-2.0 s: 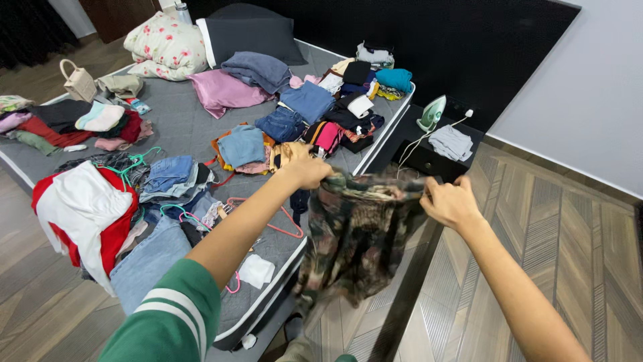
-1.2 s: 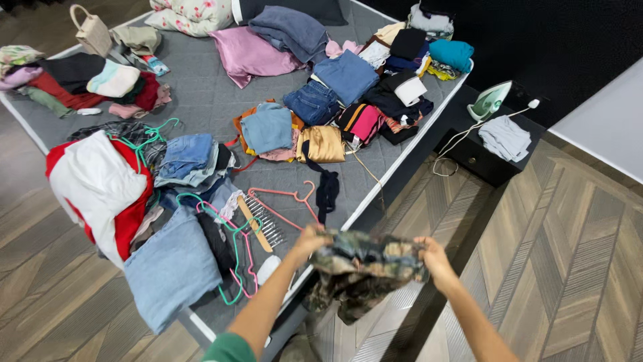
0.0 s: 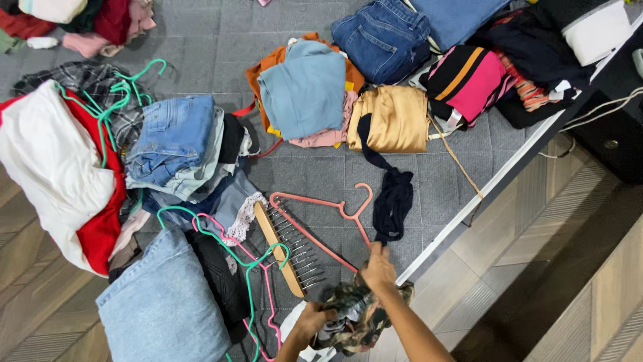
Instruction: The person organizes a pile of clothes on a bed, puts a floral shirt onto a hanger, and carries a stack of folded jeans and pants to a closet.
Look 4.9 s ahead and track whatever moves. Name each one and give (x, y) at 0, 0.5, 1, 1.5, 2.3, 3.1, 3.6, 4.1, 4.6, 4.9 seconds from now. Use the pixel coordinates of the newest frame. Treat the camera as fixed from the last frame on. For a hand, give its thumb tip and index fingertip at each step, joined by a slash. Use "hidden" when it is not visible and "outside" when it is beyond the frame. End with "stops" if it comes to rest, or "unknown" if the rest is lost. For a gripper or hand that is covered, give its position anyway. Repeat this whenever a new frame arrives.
dark floral shirt: (357, 315) (361, 320) (383, 355) outside (369, 342) (351, 341) (369, 333) outside hidden hidden
salmon pink plastic hanger: (327, 221) (338, 228) (377, 312) (372, 296) (355, 272) (288, 316) (459, 261) outside hidden hidden
left hand: (333, 314)/(332, 315) (335, 310)/(335, 308) (359, 332)/(353, 323) (352, 348)/(350, 342) (354, 324)/(351, 321) (336, 319)/(337, 317) (342, 281)/(334, 271) (483, 280)/(480, 249) unknown
right hand: (365, 263)/(372, 245) (381, 259)/(382, 251) (438, 354)/(436, 335) (413, 343)/(412, 317) (395, 312)/(390, 301) (366, 334)/(356, 321) (507, 313)/(498, 307) outside unknown

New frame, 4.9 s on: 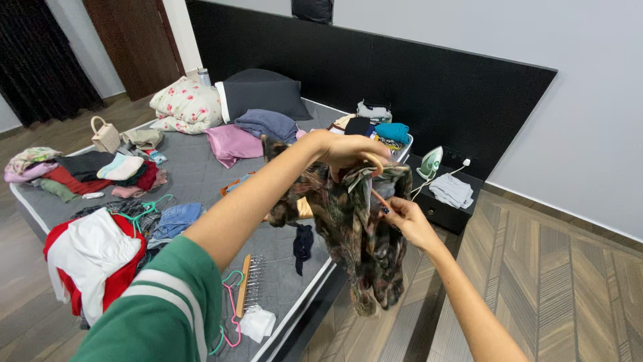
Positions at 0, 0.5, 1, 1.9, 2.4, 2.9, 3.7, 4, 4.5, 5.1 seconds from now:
dark floral shirt: (352, 226) (310, 228) (303, 306) (304, 268) (321, 263) (340, 255) (338, 265) (333, 258) (332, 257) (335, 275)
salmon pink plastic hanger: (378, 193) (352, 231) (306, 258) (309, 231) (314, 191) (332, 183) (357, 165) (351, 156) (356, 149) (370, 171)
left hand: (386, 152)/(384, 171) (376, 171)/(360, 190) (290, 219)/(292, 212) (295, 191)/(295, 183) (301, 154)/(301, 146) (295, 177)/(294, 166) (334, 166)/(332, 159) (330, 160)/(328, 151) (340, 155)/(325, 141) (352, 198)/(348, 167)
right hand: (383, 213)/(381, 214) (363, 234)/(363, 222) (334, 303)/(330, 302) (339, 258)/(342, 243) (331, 207)/(334, 199) (362, 182)/(362, 178) (399, 209)/(379, 188) (396, 197)/(417, 180) (350, 205)/(350, 191) (371, 202)/(371, 190)

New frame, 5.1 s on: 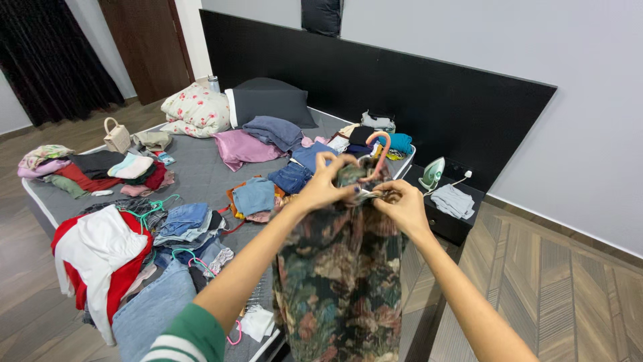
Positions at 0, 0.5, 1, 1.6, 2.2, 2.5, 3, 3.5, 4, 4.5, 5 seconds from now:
dark floral shirt: (340, 269) (340, 272) (350, 279) (355, 284) (351, 301) (363, 304) (354, 288) (341, 309) (347, 310) (347, 300) (334, 309)
salmon pink plastic hanger: (376, 171) (384, 175) (389, 169) (401, 186) (406, 182) (411, 184) (413, 192) (407, 199) (400, 202) (398, 205) (382, 200)
left hand: (358, 196)/(356, 167) (350, 197)/(350, 188) (355, 196)/(359, 187) (358, 214)/(363, 209) (362, 207)/(359, 206) (366, 221)/(370, 214) (365, 234)/(365, 228) (365, 235)/(363, 229) (362, 234)/(360, 229) (361, 232)/(361, 229) (351, 231)/(350, 228)
right hand: (376, 201)/(377, 190) (379, 204)/(376, 192) (379, 196)/(377, 189) (379, 214)/(375, 214) (386, 220)/(378, 213) (385, 221)/(380, 217) (383, 235)/(379, 231) (378, 240)/(376, 235) (376, 238)/(370, 235) (378, 242)/(372, 235) (376, 237)/(371, 235)

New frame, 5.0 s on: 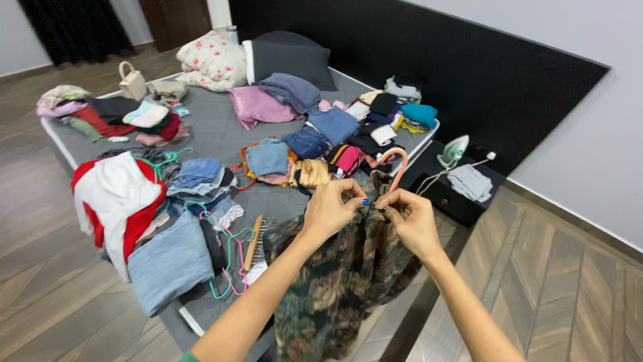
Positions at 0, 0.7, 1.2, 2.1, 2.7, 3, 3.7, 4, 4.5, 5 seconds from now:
dark floral shirt: (337, 277) (289, 295) (151, 269) (39, 215) (40, 161) (29, 148) outside outside (83, 199) (142, 200)
salmon pink plastic hanger: (398, 173) (317, 196) (197, 166) (18, 140) (46, 59) (36, 46) outside (15, 109) (110, 143) (177, 152)
left hand: (362, 201)/(361, 199) (269, 201)/(272, 192) (95, 205)/(85, 216) outside outside/(21, 120) outside/(17, 93) outside outside (80, 138)/(82, 132) (135, 163)/(145, 158)
right hand: (386, 210)/(382, 208) (321, 185)/(315, 172) (175, 170)/(180, 176) (31, 124)/(26, 121) (47, 40)/(43, 37) (21, 5)/(25, 15) outside (17, 135)/(19, 126) (109, 167)/(111, 163) (178, 169)/(180, 165)

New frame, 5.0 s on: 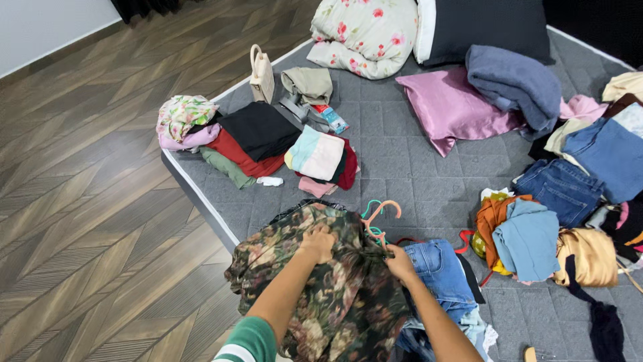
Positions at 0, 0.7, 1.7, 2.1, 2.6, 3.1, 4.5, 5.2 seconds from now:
dark floral shirt: (321, 287) (320, 295) (309, 269) stops
left hand: (328, 256)/(334, 240) (331, 245)/(338, 233) (371, 346)/(387, 344) outside outside outside outside (616, 166)/(608, 157)
right hand: (382, 256)/(380, 244) (426, 250)/(427, 237) outside outside outside outside outside outside/(626, 142)

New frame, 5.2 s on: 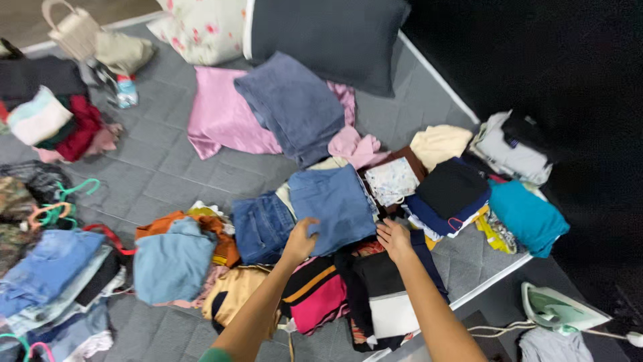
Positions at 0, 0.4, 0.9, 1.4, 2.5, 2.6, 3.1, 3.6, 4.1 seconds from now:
stack of folded jeans and pants: (333, 206) (320, 212) (322, 207) (306, 196) (314, 205) (314, 203) (446, 190) hidden hidden
left hand: (314, 237)/(314, 223) (345, 222)/(329, 202) (353, 227)/(330, 196) (301, 209)/(288, 187) (286, 227)/(292, 221) (291, 226)/(300, 219) (377, 186)/(390, 157) unknown
right hand: (390, 219)/(382, 216) (376, 222)/(369, 225) (373, 217)/(357, 215) (357, 194)/(343, 196) (339, 184)/(332, 162) (343, 172)/(336, 140) (594, 260)/(595, 126) unknown

